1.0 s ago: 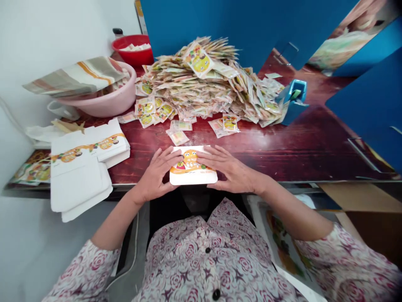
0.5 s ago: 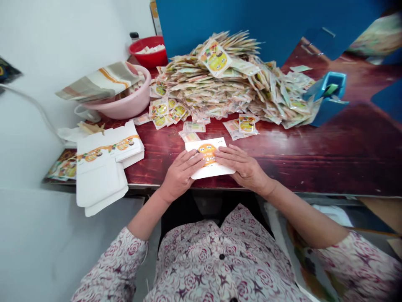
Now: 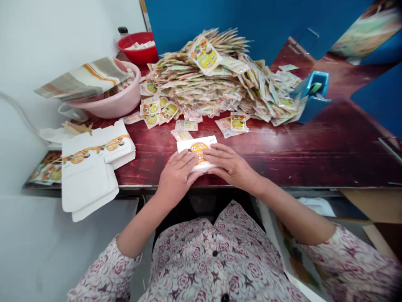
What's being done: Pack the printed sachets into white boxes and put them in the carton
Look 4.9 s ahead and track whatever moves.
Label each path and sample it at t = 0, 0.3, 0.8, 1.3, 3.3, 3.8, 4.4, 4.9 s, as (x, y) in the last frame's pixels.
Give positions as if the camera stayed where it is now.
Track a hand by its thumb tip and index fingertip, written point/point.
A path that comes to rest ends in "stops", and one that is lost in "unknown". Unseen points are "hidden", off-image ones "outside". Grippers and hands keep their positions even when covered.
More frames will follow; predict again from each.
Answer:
white printed box: (199, 154) (199, 155) (201, 155) (202, 155) (206, 145) (209, 142) (205, 146) (214, 153)
left hand: (200, 171)/(200, 158) (194, 171)/(199, 157) (185, 169)/(197, 159) (186, 177)/(188, 173) (213, 159)/(216, 158) (213, 159)/(218, 151) (207, 164)/(215, 153) (206, 154)/(199, 144)
right hand: (209, 169)/(199, 157) (213, 167)/(203, 156) (221, 161)/(217, 161) (223, 169)/(218, 166) (314, 101)/(308, 110) (266, 112)/(265, 124) (211, 157)/(216, 168) (225, 157)/(217, 159)

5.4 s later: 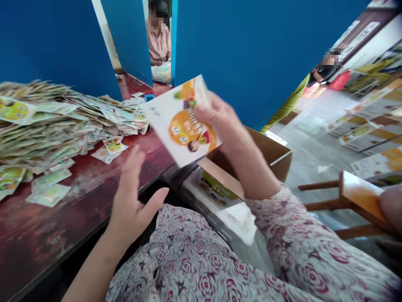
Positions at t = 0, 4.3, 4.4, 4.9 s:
right hand: (190, 102)/(182, 87) (84, 237)/(76, 246) (82, 243)/(73, 254) (87, 233)/(81, 241)

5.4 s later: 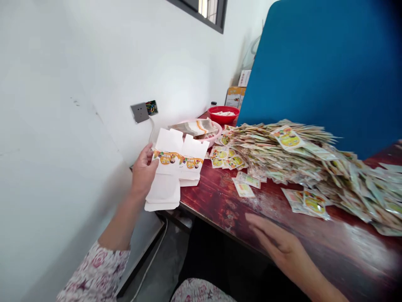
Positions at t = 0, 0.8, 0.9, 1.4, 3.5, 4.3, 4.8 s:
white printed folding box: (176, 162) (257, 229) (265, 232) (265, 206) (276, 222) (274, 229) (271, 226)
left hand: (159, 159)/(153, 144) (268, 221)/(260, 196) (275, 224)/(270, 214) (256, 197)/(256, 195) (284, 252)/(278, 236) (279, 249)/(252, 190) (271, 240)/(246, 187)
right hand: (256, 227)/(244, 217) (289, 189)/(281, 188) (290, 184)/(282, 182) (294, 196)/(288, 188) unknown

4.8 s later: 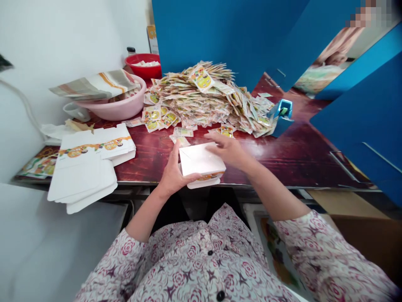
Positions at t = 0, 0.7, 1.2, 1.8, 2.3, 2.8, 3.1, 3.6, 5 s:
white printed folding box: (202, 163) (174, 156) (156, 155) (148, 149) (142, 141) stops
bunch of printed sachets: (182, 136) (182, 136) (182, 136) (182, 136) (177, 136) (196, 147) (203, 155) (202, 155) (201, 159)
left hand: (199, 174)/(176, 140) (176, 177)/(138, 154) (129, 162)/(98, 146) (131, 141)/(132, 138) (144, 163)/(125, 147) (191, 162)/(195, 151) (197, 164)/(201, 159) (197, 161)/(199, 159) (198, 162)/(199, 164)
right hand: (207, 146)/(204, 137) (201, 151)/(202, 143) (177, 167)/(167, 174) (161, 176)/(148, 169) (174, 139)/(172, 130) (193, 159)/(192, 153) (218, 138)/(217, 136) (223, 138)/(221, 136) (197, 151)/(202, 151)

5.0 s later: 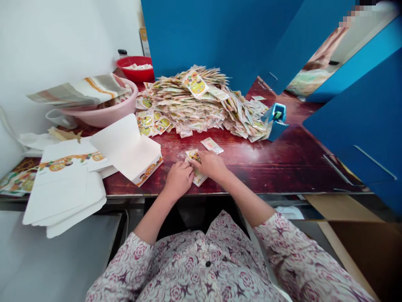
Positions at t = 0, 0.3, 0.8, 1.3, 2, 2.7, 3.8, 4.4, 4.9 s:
bunch of printed sachets: (197, 167) (197, 166) (197, 167) (194, 172) (192, 173) (192, 174) (189, 170) (197, 173) (197, 171)
left hand: (193, 171)/(195, 173) (192, 171)/(194, 174) (192, 171)/(194, 174) (183, 178)/(187, 165) (183, 187)/(186, 186) (187, 181)/(190, 181) (187, 174)/(189, 159) (189, 174)/(194, 169) (190, 173)/(192, 164)
right hand: (192, 159)/(197, 158) (203, 153)/(200, 153) (206, 161)/(200, 152) (191, 172)/(183, 171) (197, 164)/(195, 158) (195, 169)/(188, 171) (193, 167)/(191, 155) (224, 134)/(221, 125) (238, 119)/(234, 120)

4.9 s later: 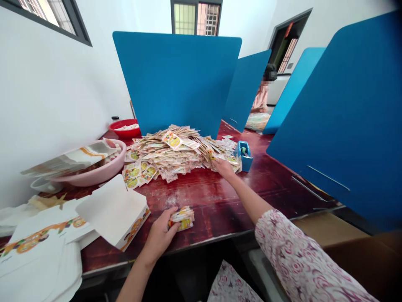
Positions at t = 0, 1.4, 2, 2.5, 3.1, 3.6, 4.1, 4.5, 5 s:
bunch of printed sachets: (182, 219) (185, 220) (186, 222) (186, 224) (188, 224) (185, 222) (188, 227) stops
left hand: (177, 222)/(179, 211) (179, 230)/(182, 226) (178, 230)/(182, 228) (178, 229)/(181, 214) (180, 233)/(184, 214) (179, 230)/(174, 205) (179, 235)/(186, 219) stops
right hand: (211, 161)/(209, 161) (187, 201)/(184, 208) (185, 203)/(182, 211) (214, 170)/(213, 163) (211, 175)/(215, 182) (189, 212)/(188, 216) (212, 177)/(218, 169) (224, 180)/(222, 181) (207, 189)/(200, 183)

